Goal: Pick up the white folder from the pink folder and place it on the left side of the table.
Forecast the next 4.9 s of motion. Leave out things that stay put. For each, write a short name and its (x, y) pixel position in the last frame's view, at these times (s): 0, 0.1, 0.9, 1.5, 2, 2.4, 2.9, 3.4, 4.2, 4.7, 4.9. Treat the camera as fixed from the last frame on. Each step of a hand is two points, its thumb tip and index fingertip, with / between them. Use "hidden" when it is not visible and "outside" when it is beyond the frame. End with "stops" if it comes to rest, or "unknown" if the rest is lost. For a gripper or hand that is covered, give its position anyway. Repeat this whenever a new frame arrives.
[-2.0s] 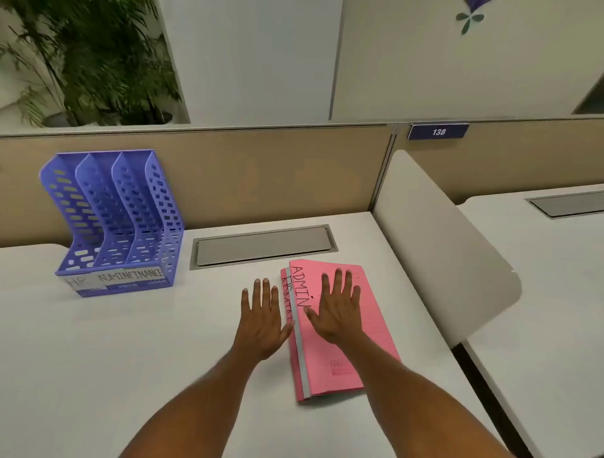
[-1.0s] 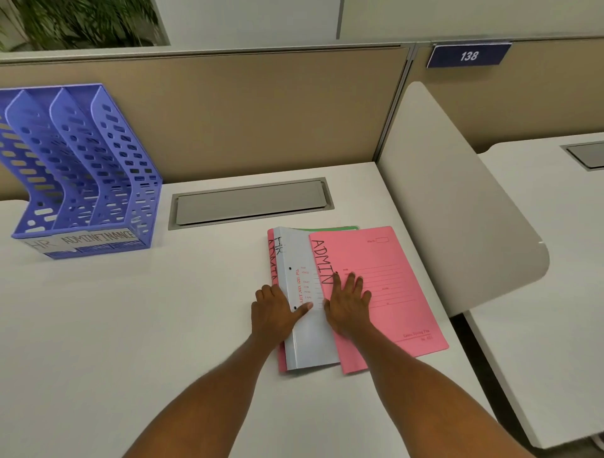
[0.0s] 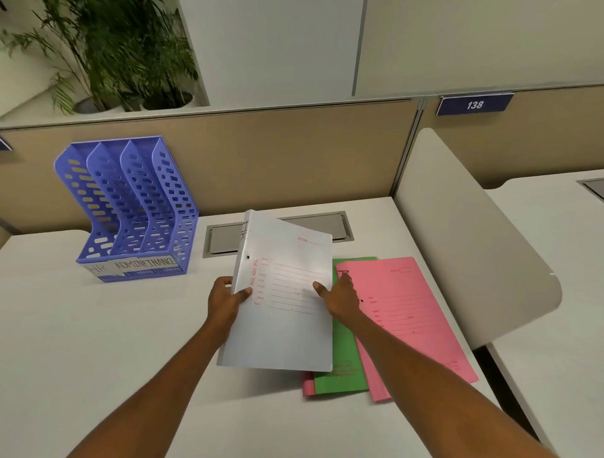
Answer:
white HR folder with blue lining: (282, 297) (282, 289) (371, 303) (370, 324) (368, 335) (366, 338) (367, 330) (307, 302) (211, 300) (73, 350) (12, 375)
white Krishna HR folder: hidden hidden hidden (304, 321) (305, 327) (307, 325) (295, 322) (233, 313) (141, 335) outside outside
pink ADMIN folder: (309, 385) (309, 385) (303, 325) (314, 299) (310, 326) stops
left hand: (252, 287)/(237, 281) (248, 280)/(235, 274) (294, 314)/(301, 318) (309, 310)/(311, 302) (301, 304)/(305, 308) (308, 299)/(310, 299) (312, 286)/(292, 291) (241, 275)/(236, 279) (143, 267)/(165, 267) (22, 327)/(32, 321) outside
right hand: (314, 282)/(346, 273) (309, 276)/(336, 274) (402, 298)/(402, 291) (402, 321)/(403, 318) (399, 332)/(402, 331) (395, 330)/(399, 330) (393, 320)/(399, 323) (340, 292)/(338, 293) (255, 286)/(264, 268) (141, 315)/(153, 295) (87, 337)/(96, 320)

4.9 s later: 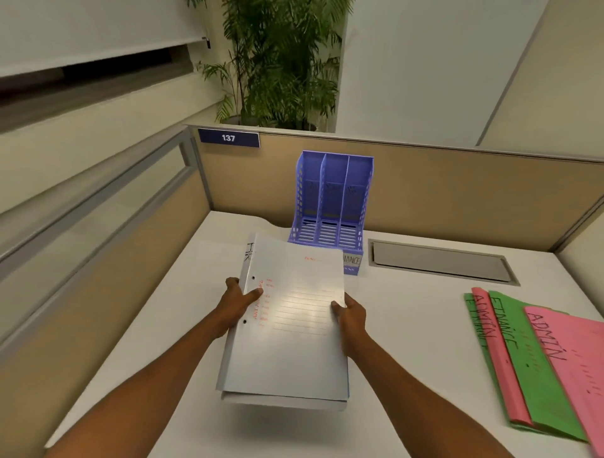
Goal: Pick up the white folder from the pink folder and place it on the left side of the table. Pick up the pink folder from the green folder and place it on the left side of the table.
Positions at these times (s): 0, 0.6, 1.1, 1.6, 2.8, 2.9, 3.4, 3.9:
white HR folder with blue lining: (291, 316) (212, 321) (208, 318) outside stops
white Krishna HR folder: (283, 401) (205, 407) (197, 407) (203, 410) hidden hidden hidden hidden
pink ADMIN folder: (576, 364) (576, 364) (576, 364) (576, 364) (576, 364) (576, 364) (576, 364) (585, 394)
left hand: (262, 289)/(244, 282) (202, 309)/(191, 296) (198, 315)/(185, 306) (236, 309)/(224, 283) (549, 343)/(531, 306) (564, 350)/(545, 312) (598, 364)/(562, 338) (588, 373)/(541, 354)
right hand: (332, 304)/(333, 293) (264, 333)/(261, 319) (253, 328)/(264, 329) (280, 312)/(301, 314) (576, 336)/(594, 346) (594, 341)/outside outside outside

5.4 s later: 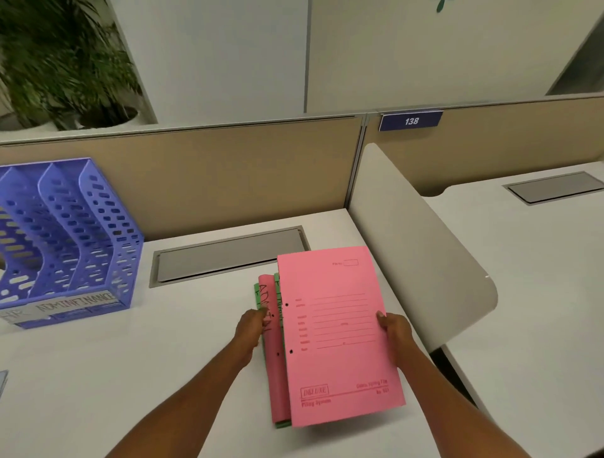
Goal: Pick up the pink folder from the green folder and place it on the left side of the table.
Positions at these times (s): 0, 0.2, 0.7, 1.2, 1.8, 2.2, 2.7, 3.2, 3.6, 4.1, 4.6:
pink ADMIN folder: (338, 332) (345, 342) (342, 346) (341, 331) (298, 311) (261, 297) (223, 306) (143, 360) (105, 407) (115, 417) (119, 425)
pink ADMIN folder: (275, 348) (275, 347) (275, 346) (276, 330) (232, 309) (193, 311) (148, 329) (33, 418) outside outside outside
left hand: (264, 307)/(272, 318) (269, 322)/(273, 324) (290, 329)/(280, 325) (282, 308)/(279, 299) (236, 282)/(236, 277) (204, 270)/(211, 271) (138, 279)/(161, 281) (22, 349)/(56, 349) outside (8, 425)/(3, 411) (15, 439)/outside
right hand: (376, 316)/(378, 327) (383, 329)/(381, 340) (381, 336)/(374, 345) (380, 328)/(373, 335) (338, 307)/(328, 310) (306, 289)/(294, 295) (252, 296)/(255, 282) (163, 350)/(152, 336) (114, 401)/(101, 392) (96, 424)/(116, 402) (80, 431)/(132, 395)

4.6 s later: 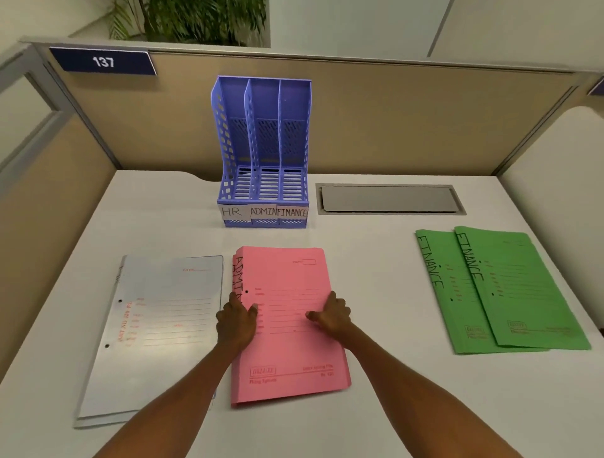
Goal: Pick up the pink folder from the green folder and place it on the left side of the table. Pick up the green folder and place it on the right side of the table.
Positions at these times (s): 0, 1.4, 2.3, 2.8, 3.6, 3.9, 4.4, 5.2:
pink ADMIN folder: (288, 321) (282, 308) stops
green FINANCE folder: (517, 286) (517, 286) (507, 294) (507, 292) (501, 264) (510, 282) (506, 306) (500, 286)
left hand: (256, 306)/(235, 296) (503, 272)/(477, 247) (500, 277)/(467, 276) (506, 278)/(489, 269) (464, 236)/(468, 252) (441, 278)/(427, 276) (459, 280)/(423, 280) (464, 271)/(466, 266)
right hand: (305, 313)/(330, 298) (541, 266)/(532, 274) (547, 285)/(561, 291) (548, 286)/(555, 297) (557, 252)/(548, 258) (563, 271)/(553, 276) (550, 296)/(547, 304) (537, 275)/(528, 281)

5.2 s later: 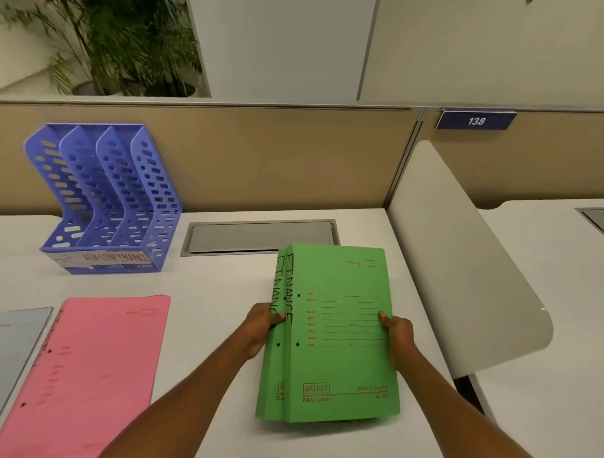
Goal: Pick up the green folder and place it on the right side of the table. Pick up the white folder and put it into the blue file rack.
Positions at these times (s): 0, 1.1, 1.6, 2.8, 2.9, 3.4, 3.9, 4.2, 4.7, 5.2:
white HR folder with blue lining: (17, 349) (17, 349) (17, 349) (17, 349) (17, 349) (17, 349) (17, 349) (17, 349) outside (1, 394)
green FINANCE folder: (340, 330) (225, 329) (221, 343) (251, 360) (250, 366) (243, 339) stops
green FINANCE folder: (274, 340) (112, 384) (124, 363) (178, 425) (172, 433) hidden hidden hidden (90, 358) (90, 358)
left hand: (285, 317)/(292, 311) (165, 360)/(149, 315) (158, 374)/(149, 339) (199, 361)/(188, 355) (196, 362)/(186, 355) (132, 351)/(120, 341) outside outside outside outside
right hand: (378, 317)/(373, 324) (275, 330)/(273, 316) (266, 352)/(265, 338) (283, 346)/(289, 342) (279, 347)/(294, 341) (190, 333)/(223, 316) (11, 334)/(40, 315) outside outside/(17, 337) outside/(36, 334)

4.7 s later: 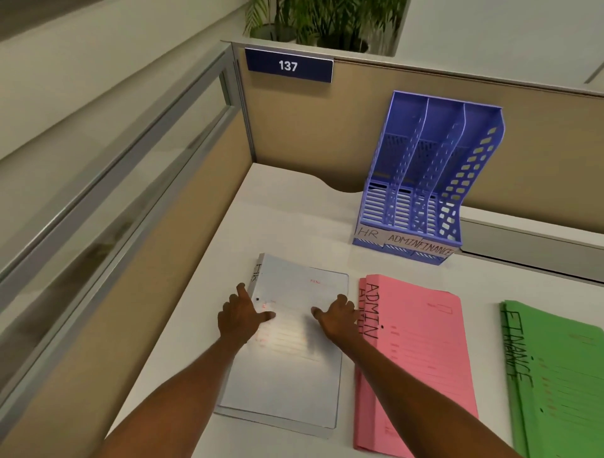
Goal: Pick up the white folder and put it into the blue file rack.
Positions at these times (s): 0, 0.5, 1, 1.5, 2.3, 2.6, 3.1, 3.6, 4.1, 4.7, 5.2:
white HR folder with blue lining: (288, 338) (290, 332) (298, 298) (333, 238) (387, 117) (400, 101) (394, 124) (380, 150) (379, 154) stops
white Krishna HR folder: (276, 424) (276, 424) (276, 424) (276, 424) (276, 424) (276, 424) (276, 424) (276, 424) (276, 424) (276, 424) (288, 342)
left hand: (275, 313)/(240, 290) (276, 308)/(254, 293) (284, 272)/(271, 253) (308, 202)/(301, 188) (365, 132)/(347, 113) (395, 139)/(369, 118) (395, 176)/(378, 162) (386, 187)/(371, 176) (370, 204)/(352, 183) (296, 287)/(272, 262) (273, 328)/(241, 304)
right hand: (312, 307)/(339, 300) (320, 301)/(348, 301) (338, 274)/(351, 285) (376, 215)/(391, 213) (443, 39)/(434, 62) (455, 3)/(433, 27) (414, 44)/(401, 69) (394, 87)/(388, 106) (396, 119)/(399, 124) (341, 257)/(373, 234) (309, 340)/(339, 320)

